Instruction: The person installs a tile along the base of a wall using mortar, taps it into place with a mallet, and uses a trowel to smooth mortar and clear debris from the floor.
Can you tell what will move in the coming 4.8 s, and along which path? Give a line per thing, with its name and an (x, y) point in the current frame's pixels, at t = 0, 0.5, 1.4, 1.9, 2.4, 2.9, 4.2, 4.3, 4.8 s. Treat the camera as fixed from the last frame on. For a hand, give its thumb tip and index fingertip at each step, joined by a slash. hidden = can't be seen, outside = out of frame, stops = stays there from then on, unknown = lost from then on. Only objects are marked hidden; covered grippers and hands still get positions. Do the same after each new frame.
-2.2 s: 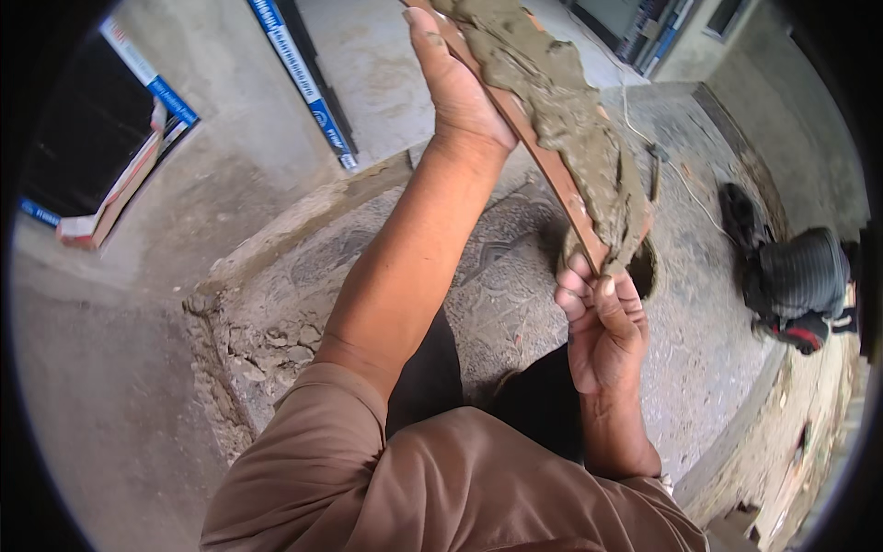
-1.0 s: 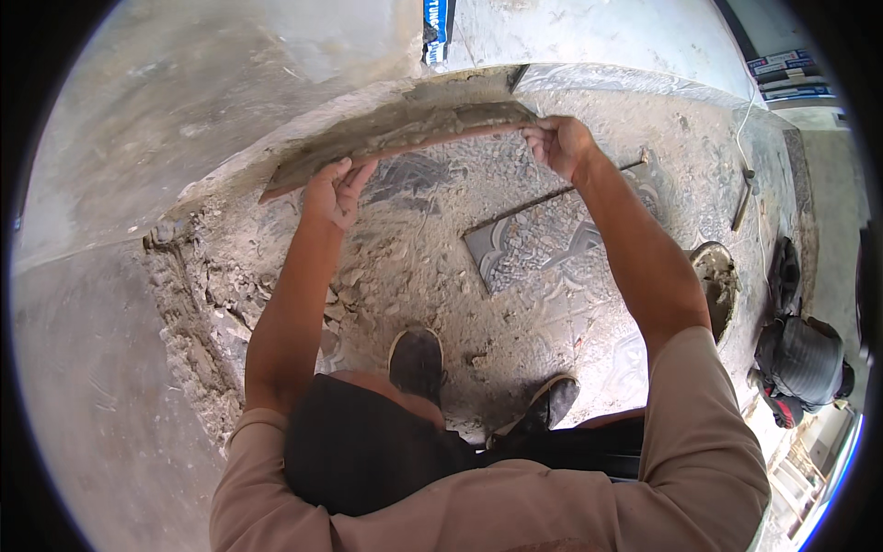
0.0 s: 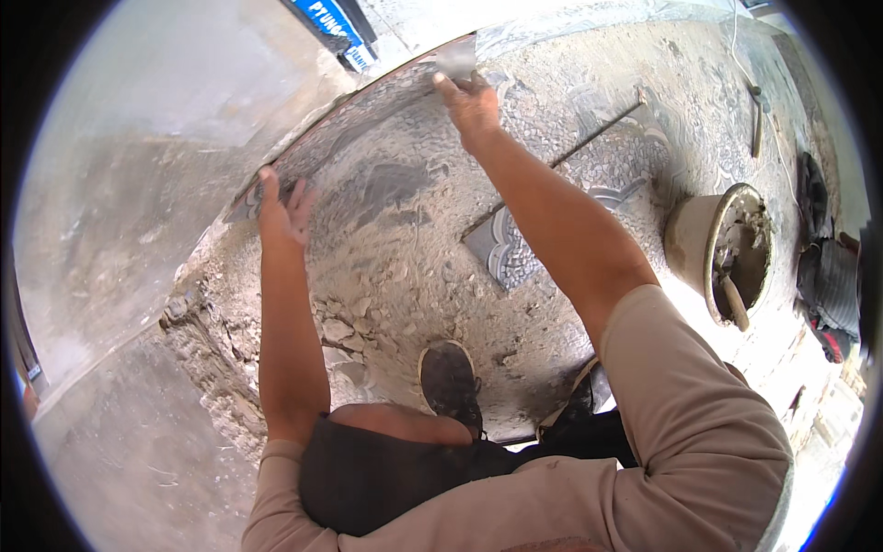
long patterned tile strip with mortar backing: (352, 119) (354, 120) (362, 113) (337, 131) (337, 131) (337, 131) (334, 130) (335, 127) (310, 141)
rubber mallet with wooden handle: (756, 115) (756, 115) (756, 115) (756, 115) (761, 114) (752, 107) (368, 189) (369, 186) (338, 153)
left hand: (269, 169)/(281, 174) (246, 183)/(259, 184) (278, 181)/(287, 190) (306, 242)/(306, 280) (216, 405)/(211, 415) (250, 379)/(247, 375) (260, 202)/(258, 206) (261, 198)/(258, 201) (261, 208)/(252, 207)
right hand: (432, 79)/(466, 80) (422, 71)/(451, 70) (533, 102)/(546, 111) (780, 217)/(780, 216) (740, 150)/(751, 154) (746, 120)/(747, 133) (426, 190)/(436, 177) (425, 191)/(435, 179) (378, 180)/(383, 164)

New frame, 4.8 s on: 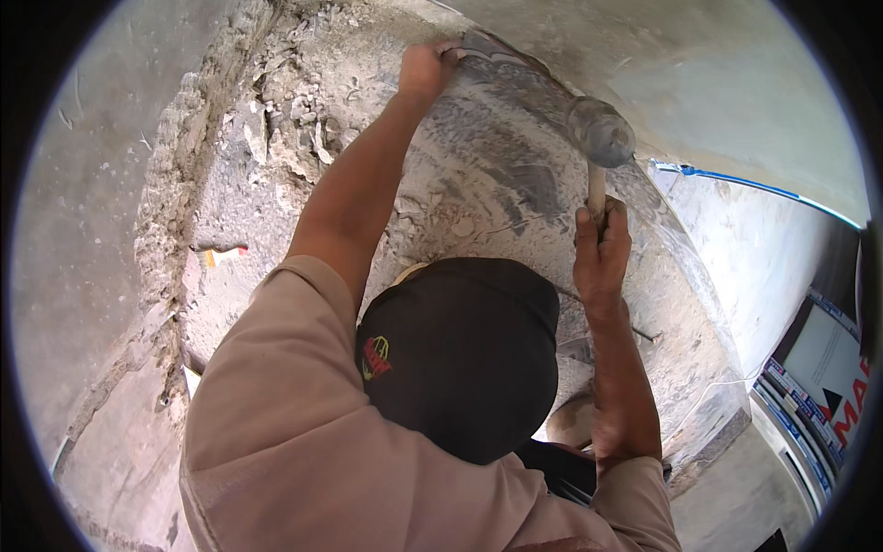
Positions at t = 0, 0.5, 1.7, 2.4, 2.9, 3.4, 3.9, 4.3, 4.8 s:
long patterned tile strip with mortar backing: (559, 99) (562, 104) (567, 126) (573, 124) (567, 119) (560, 114) stops
rubber mallet with wooden handle: (597, 168) (568, 178) (599, 224) (593, 215) (589, 213) (589, 235) (587, 234) (586, 232) (575, 225)
left hand: (463, 53)/(459, 42) (461, 50)/(462, 43) (459, 22)/(444, 25) (453, 14)/(437, 24) (449, 14)/(434, 24) (445, 17)/(437, 27) (444, 13)/(439, 30) stops
right hand: (582, 211)/(587, 203) (565, 211)/(573, 201) (625, 258)/(620, 246) (617, 257)/(615, 239) (611, 254)/(609, 236) (593, 268)/(605, 257) (593, 265)/(600, 252) (589, 259)/(595, 250) (570, 248)/(580, 239)

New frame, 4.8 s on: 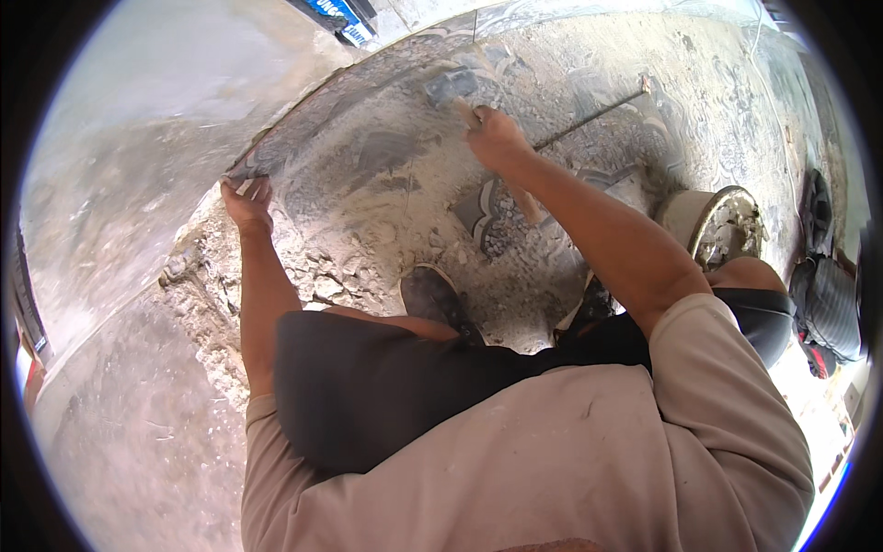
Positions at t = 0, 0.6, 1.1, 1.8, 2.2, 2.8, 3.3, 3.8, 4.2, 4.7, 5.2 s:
long patterned tile strip with mortar backing: (338, 94) (337, 91) (347, 94) (346, 100) (349, 99) (319, 117) (325, 113) (334, 110) (348, 107) stops
rubber mallet with wooden handle: (466, 113) (467, 115) (484, 112) (495, 95) (499, 98) (474, 105) (401, 141) (390, 141) (399, 138) stops
left hand: (224, 178)/(241, 174) (224, 175)/(244, 173) (228, 177)/(245, 174) (231, 182)/(244, 179) (233, 180)/(245, 175) (278, 175)/(283, 173) (278, 128)/(294, 147) (248, 164)/(270, 162) stops
right hand: (470, 137)/(473, 118) (474, 148)/(479, 134) (487, 133)/(493, 113) (512, 99)/(497, 86) (518, 103)/(498, 86) (498, 112)/(485, 100) (422, 142)/(413, 130) (397, 144)/(391, 132) (468, 34)/(473, 48) (490, 16)/(480, 41) (493, 15)/(480, 38)

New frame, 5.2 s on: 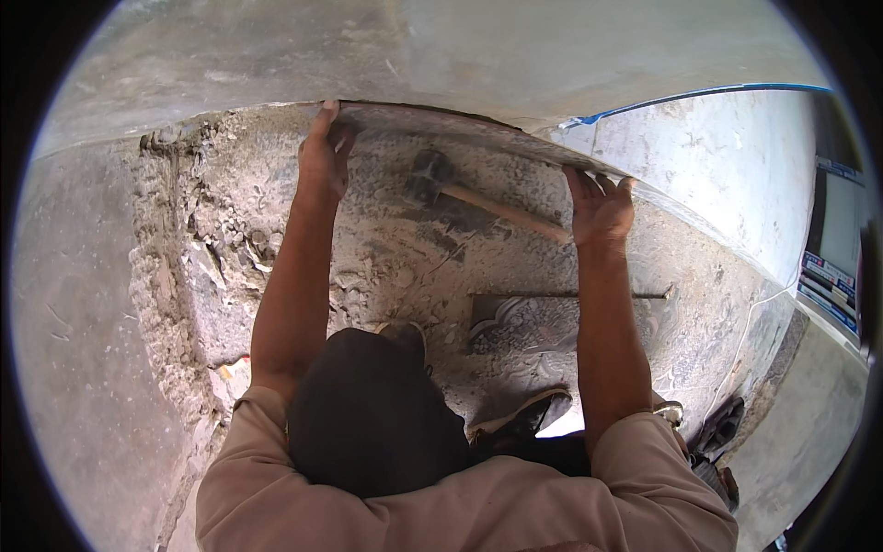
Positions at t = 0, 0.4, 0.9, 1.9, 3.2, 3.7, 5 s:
rubber mallet with wooden handle: (472, 197) (472, 197) (467, 194) (456, 173) (539, 214) (575, 212) (545, 201)
left hand: (330, 105)/(337, 107) (329, 119)/(335, 121) (316, 123)/(322, 124) (329, 101)/(338, 111) (325, 101)/(326, 108) (318, 98)/(320, 105) (324, 92)/(322, 99)
right hand: (633, 179)/(599, 173) (637, 179)/(600, 173) (531, 207)/(536, 197) (493, 193)/(491, 178) (571, 233)/(572, 234) (614, 241)/(616, 238) (578, 232)/(582, 217)

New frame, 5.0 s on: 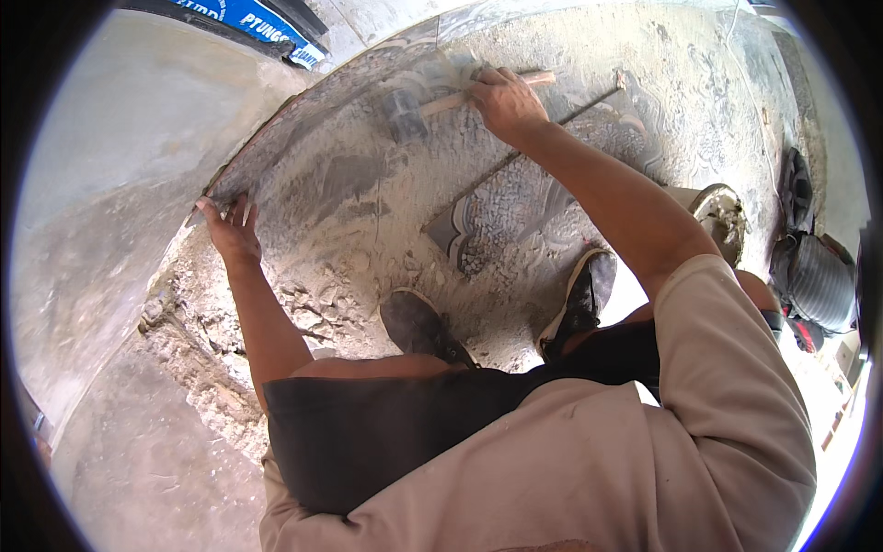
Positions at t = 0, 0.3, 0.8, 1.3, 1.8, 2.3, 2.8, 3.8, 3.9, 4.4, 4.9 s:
long patterned tile strip with mortar backing: (298, 121) (295, 117) (299, 113) (302, 101) stops
rubber mallet with wooden handle: (444, 103) (442, 104) (453, 84) (453, 84) (453, 84) (453, 84) (453, 84) (453, 84) (453, 84) (457, 107) (494, 142)
rounded steel trowel with wooden handle: hidden hidden (696, 267) (696, 267) (715, 254) (664, 323) (688, 284) (605, 91) (543, 82) (527, 89) (469, 94)
left hand: (200, 200)/(214, 199) (199, 197)/(211, 198) (198, 192)/(209, 196) (208, 222)/(216, 227) (378, 157)/(362, 167) (514, 121)/(498, 129) (466, 108)/(458, 119) (347, 169)/(328, 177) (366, 165)/(350, 162) (449, 135)/(401, 99) (299, 120)/(296, 144)
right hand: (475, 103)/(468, 88) (487, 109)/(478, 84) (601, 85)/(611, 84) (709, 245)/(715, 244) (701, 297)/(710, 288) (666, 347)/(672, 346) (673, 362)/(680, 357) (657, 132)/(659, 123) (590, 108)/(603, 110) (552, 125)/(562, 139) (488, 113)/(495, 138)

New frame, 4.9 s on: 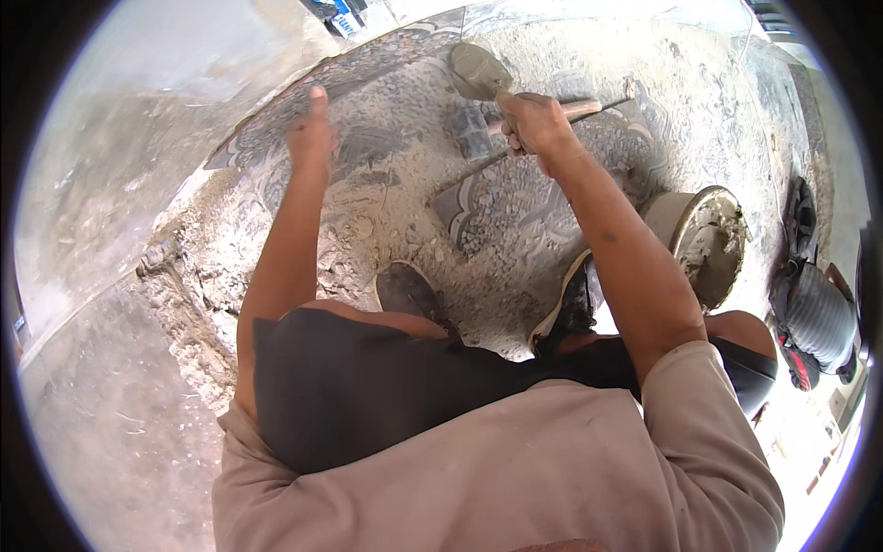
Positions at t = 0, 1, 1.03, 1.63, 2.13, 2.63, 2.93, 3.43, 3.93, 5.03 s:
rounded steel trowel with wooden handle: (483, 76) (477, 72) (482, 72) (481, 72) (482, 68) (481, 70) (482, 74) (493, 62) (497, 56) (453, 78)
left hand: (323, 87)/(316, 114) (244, 149)/(230, 166) (236, 151)/(224, 168) (198, 166)/(217, 165) stops
right hand: (499, 95)/(503, 120) (504, 94)/(505, 114) (506, 94)/(507, 114) (500, 93)/(505, 118) (501, 80)/(513, 108) (496, 88)/(500, 107) (503, 100)/(504, 117) (524, 64)/(539, 87) (540, 58)/(553, 75) (452, 112)/(461, 126)

